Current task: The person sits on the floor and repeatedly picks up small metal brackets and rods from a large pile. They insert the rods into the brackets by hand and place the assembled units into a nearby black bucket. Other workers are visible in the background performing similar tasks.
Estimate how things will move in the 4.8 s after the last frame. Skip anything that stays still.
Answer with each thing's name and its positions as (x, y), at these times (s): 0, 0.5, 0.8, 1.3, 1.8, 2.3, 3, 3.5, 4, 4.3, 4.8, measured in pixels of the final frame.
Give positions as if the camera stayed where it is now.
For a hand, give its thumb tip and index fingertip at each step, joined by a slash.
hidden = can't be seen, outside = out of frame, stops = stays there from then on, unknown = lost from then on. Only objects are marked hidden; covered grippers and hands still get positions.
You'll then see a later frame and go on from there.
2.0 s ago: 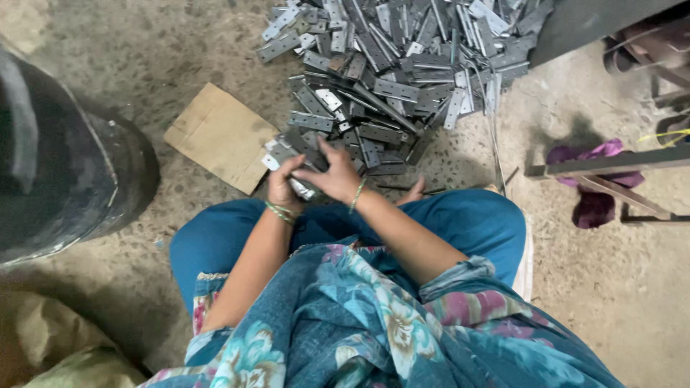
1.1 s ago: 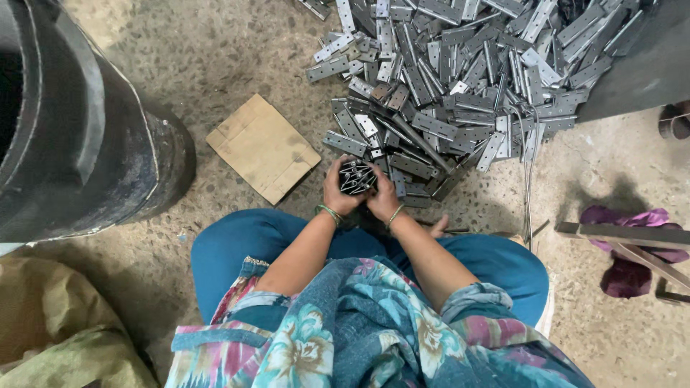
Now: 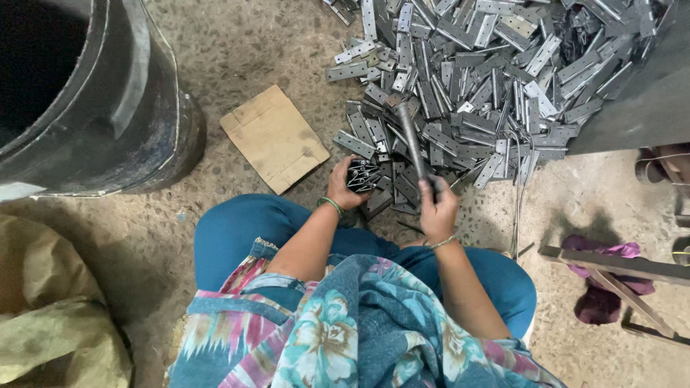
bundle of metal hinges: (362, 175) (362, 174) (364, 173) (357, 176) (353, 168) (360, 175) (362, 167) (356, 172) (357, 167) (327, 146) (28, 44)
thick steel rod: (415, 149) (394, 172) (356, 182) (361, 171) (392, 165) (409, 166) (388, 180) (355, 178) (385, 166) (433, 167) (478, 186)
left hand: (368, 188)/(358, 157) (370, 188)/(359, 159) (368, 190)/(358, 159) (363, 186)/(351, 156) (366, 184)/(350, 159) (366, 189)/(358, 158) (364, 183)/(359, 154) (360, 183)/(351, 151) (363, 183)/(352, 158) (341, 153)/(332, 142) (129, 67)/outside
right hand: (422, 185)/(423, 185) (398, 207)/(401, 198) (372, 203)/(377, 201) (374, 204)/(378, 203) (398, 195)/(395, 204) (409, 191)/(405, 200) (382, 201)/(388, 197) (369, 200)/(375, 203) (394, 196)/(390, 202) (437, 189)/(427, 197) (467, 175)/(466, 177)

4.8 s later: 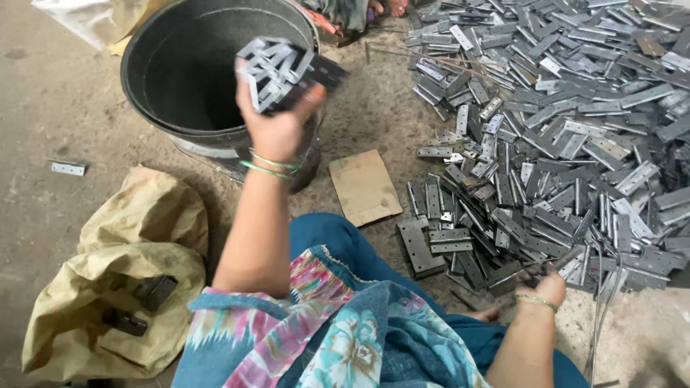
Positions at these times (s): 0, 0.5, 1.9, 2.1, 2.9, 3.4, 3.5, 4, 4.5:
thick steel rod: (555, 265) (583, 242) (590, 244) stops
stack of metal hinges with pins: hidden hidden (399, 224) (404, 225) (410, 204) (416, 205) (418, 205) (412, 210) (404, 211)
left hand: (320, 95)/(272, 58) (352, 143)/(313, 96) (411, 226)/(411, 222) (413, 214)/(414, 216) (406, 187)/(412, 193) (420, 194)/(420, 192) (423, 199)/(426, 196) (414, 204)/(420, 200) (408, 202)/(411, 201)
right hand: (548, 260)/(547, 260) (549, 258)/(565, 253) (459, 241)/(468, 235) (428, 232)/(431, 231) (462, 192)/(463, 189) (447, 194)/(451, 190) (443, 199)/(446, 195) (468, 271)/(475, 268) (480, 262)/(484, 259)

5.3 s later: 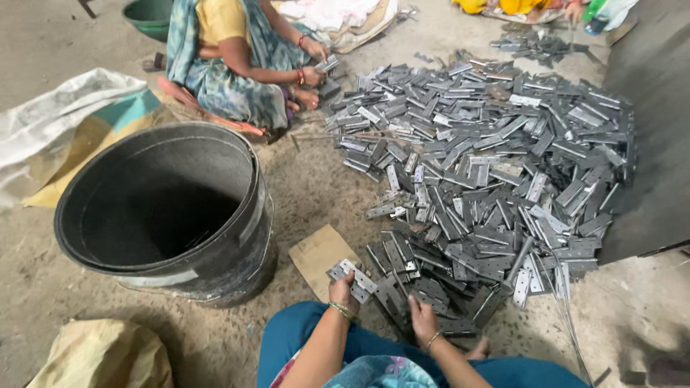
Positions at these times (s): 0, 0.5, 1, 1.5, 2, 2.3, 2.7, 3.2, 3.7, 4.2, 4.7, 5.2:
stack of metal hinges with pins: (353, 279) (351, 283) (351, 277) (347, 276) (361, 287) (359, 283) (358, 280) (366, 279) (390, 289) (375, 280) (363, 276) (356, 276)
left hand: (352, 272)/(352, 267) (358, 271)/(355, 266) (360, 271)/(354, 267) (365, 275)/(357, 270) (373, 281)/(363, 275) (374, 278)/(365, 270) (372, 274)/(364, 268) (373, 274)/(368, 267) (386, 282)/(389, 274) (372, 265)/(381, 265) (373, 270)/(367, 264) (368, 267)/(358, 262)
right hand: (408, 292)/(403, 300) (411, 292)/(407, 308) (403, 302)/(405, 315) (400, 292)/(400, 292) (431, 272)/(426, 278) (473, 310)/(480, 298) (480, 298)/(503, 306) (502, 300)/(514, 300) (410, 279)/(409, 273) (477, 280)/(480, 257) (451, 274)/(438, 278) (422, 306)/(417, 299)

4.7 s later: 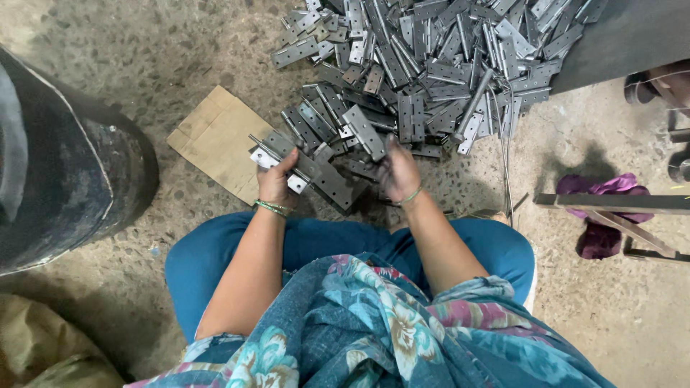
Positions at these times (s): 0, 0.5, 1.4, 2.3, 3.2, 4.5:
stack of metal hinges with pins: (282, 162) (274, 163) (299, 165) (293, 155) (308, 168) (306, 164)
left hand: (294, 152)/(285, 145) (287, 150)/(272, 143) (313, 167)/(306, 150) (296, 157)/(296, 144) (319, 172)/(315, 156) (293, 146)/(307, 143)
right hand: (389, 140)/(374, 146) (357, 176)/(351, 169) (357, 164)/(347, 167) (400, 121)/(399, 75) (367, 141)/(368, 123) (398, 171)/(402, 161)

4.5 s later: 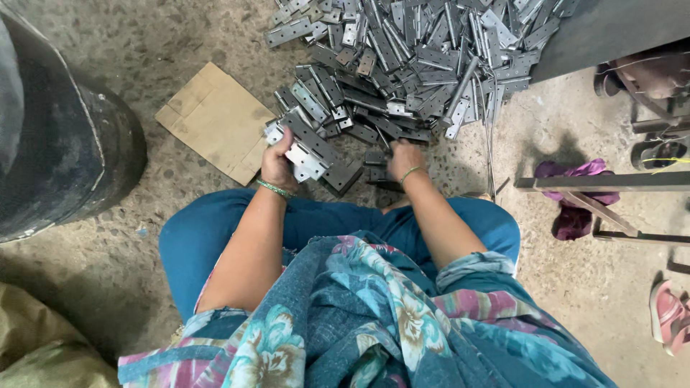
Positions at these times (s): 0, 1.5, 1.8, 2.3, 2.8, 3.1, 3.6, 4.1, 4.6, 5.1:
stack of metal hinges with pins: (299, 147) (278, 149) (278, 151) (294, 156) (295, 152) (306, 149) (289, 154) (287, 151) (282, 148) (285, 143)
left hand: (286, 127)/(300, 126) (278, 134)/(277, 127) (284, 135)/(280, 128) (316, 153)/(304, 137) (319, 154)/(303, 137) (319, 158)/(308, 140) (289, 148)/(294, 136) (277, 145)/(287, 132) (275, 139)/(287, 129) (282, 142)/(283, 129)
right hand: (387, 159)/(392, 149) (347, 176)/(346, 176) (349, 173)/(349, 174) (339, 169)/(339, 155) (347, 156)/(342, 162) (352, 152)/(347, 158) (310, 198)/(307, 169) (388, 181)/(387, 157) (385, 179)/(383, 155) (383, 178)/(385, 155)

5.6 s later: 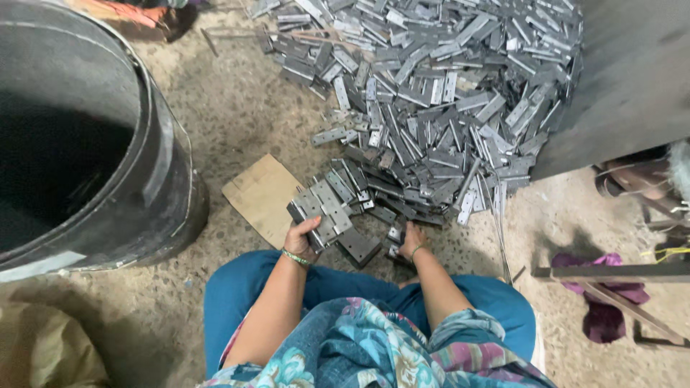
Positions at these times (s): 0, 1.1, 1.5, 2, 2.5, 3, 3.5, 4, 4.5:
stack of metal hinges with pins: (319, 214) (319, 213) (319, 213) (320, 213) (318, 205) (326, 212) (353, 225) (353, 216) (344, 225)
left hand: (317, 219)/(321, 207) (320, 219)/(323, 205) (320, 218)/(323, 208) (319, 214)/(323, 203) (318, 210)/(318, 196) (315, 213)/(323, 199) (360, 231)/(364, 225) (365, 230)/(347, 204) (354, 235)/(345, 212)
right hand: (397, 253)/(408, 224) (402, 247)/(406, 227) (386, 245)/(386, 240) (401, 227)/(410, 209) (388, 227)/(390, 229) (373, 222)/(366, 210) (365, 239)/(368, 214) (363, 235)/(368, 209) (399, 195)/(408, 181)

